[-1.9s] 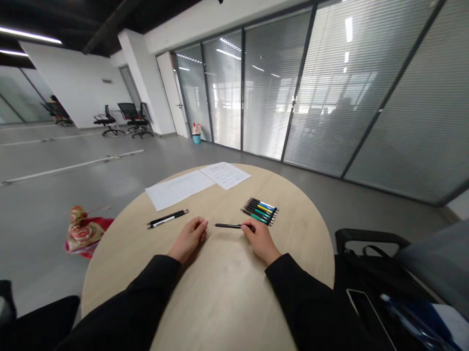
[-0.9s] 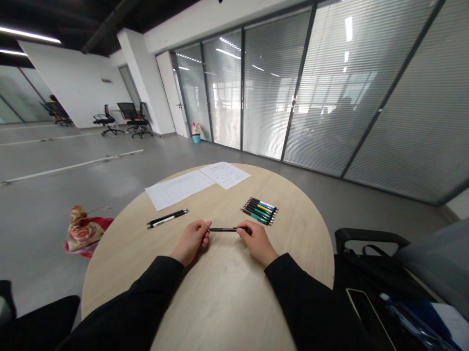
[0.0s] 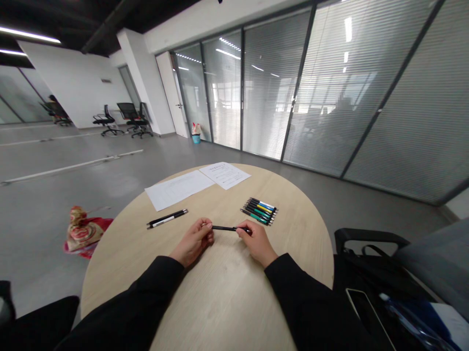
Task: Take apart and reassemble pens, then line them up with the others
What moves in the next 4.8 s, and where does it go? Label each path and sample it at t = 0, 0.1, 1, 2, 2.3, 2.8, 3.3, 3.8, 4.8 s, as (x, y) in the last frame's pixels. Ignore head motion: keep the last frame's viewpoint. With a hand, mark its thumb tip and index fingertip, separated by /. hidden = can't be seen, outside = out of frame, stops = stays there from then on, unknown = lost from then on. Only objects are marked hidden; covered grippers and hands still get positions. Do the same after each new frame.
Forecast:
left hand: (215, 224)/(209, 227) (215, 225)/(209, 227) (208, 217)/(207, 236) (214, 223)/(206, 239) (214, 227)/(209, 235) (215, 228)/(210, 235) (215, 224)/(207, 239) (214, 223)/(206, 240) (214, 221)/(210, 234)
right hand: (238, 230)/(236, 232) (238, 229)/(237, 232) (240, 228)/(238, 230) (240, 228)/(238, 230) (239, 228)/(238, 230) (239, 228)/(238, 230) (240, 228)/(238, 230) (239, 229)/(238, 231) (230, 244)/(222, 232)

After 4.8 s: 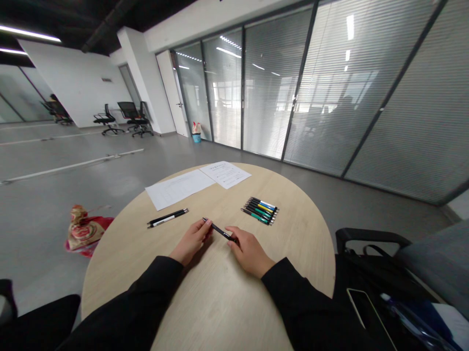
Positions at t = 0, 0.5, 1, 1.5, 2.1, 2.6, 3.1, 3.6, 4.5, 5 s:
black pen: (219, 230) (218, 239) (219, 236) (219, 235) (217, 234) (225, 232) (249, 220) stops
left hand: (214, 220)/(210, 233) (222, 227)/(224, 234) (224, 232)/(226, 239) (223, 230)/(226, 239) (220, 226)/(223, 235) (219, 226)/(215, 222) (216, 226)/(212, 221) (218, 227)/(215, 224) (216, 230)/(216, 229) (181, 218)/(181, 213)
right hand: (230, 243)/(222, 231) (219, 267)/(214, 265) (218, 267)/(214, 264) (219, 261)/(215, 263) (224, 257)/(218, 243) (236, 242)/(233, 243) (259, 226)/(258, 226) (264, 224)/(263, 223) (265, 222)/(265, 222) (255, 226)/(253, 227)

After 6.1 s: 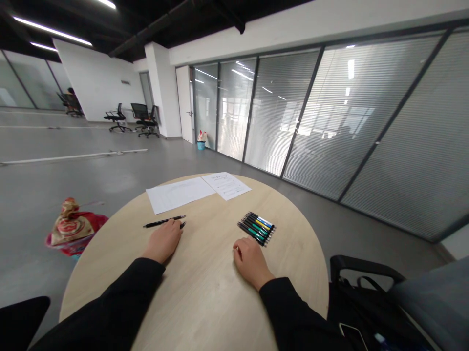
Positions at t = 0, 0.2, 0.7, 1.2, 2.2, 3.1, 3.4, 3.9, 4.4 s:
white pen with black grip: (168, 232) (179, 231) (216, 233) (225, 238) (224, 232) stops
left hand: (181, 229)/(180, 229) (189, 230)/(188, 232) (213, 226)/(208, 229) (215, 229)/(212, 236) (212, 239)/(207, 244) (214, 235)/(209, 237) (213, 240)/(209, 241) stops
right hand: (238, 250)/(235, 253) (235, 251)/(232, 253) (223, 258)/(224, 244) (226, 252)/(228, 255) (241, 244)/(240, 242) (241, 241)/(242, 239) (243, 242)/(242, 239) (245, 240)/(243, 237) (244, 238)/(246, 237)

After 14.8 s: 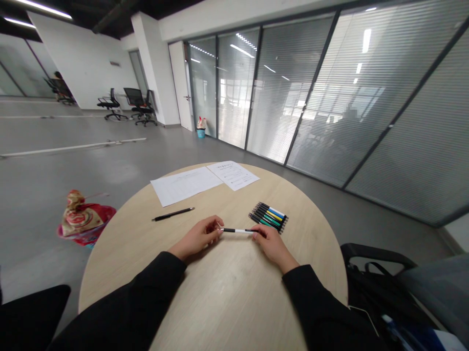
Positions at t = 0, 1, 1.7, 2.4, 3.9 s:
white pen with black grip: (240, 230) (242, 228) (242, 229) (242, 230) (249, 222)
left hand: (225, 232)/(222, 232) (224, 228)/(218, 229) (223, 229)/(224, 232) (219, 225)/(217, 226) (203, 212)/(203, 214)
right hand: (254, 235)/(249, 234) (255, 234)/(251, 232) (256, 232)/(252, 231) (256, 232)/(252, 230) (260, 227)/(257, 224)

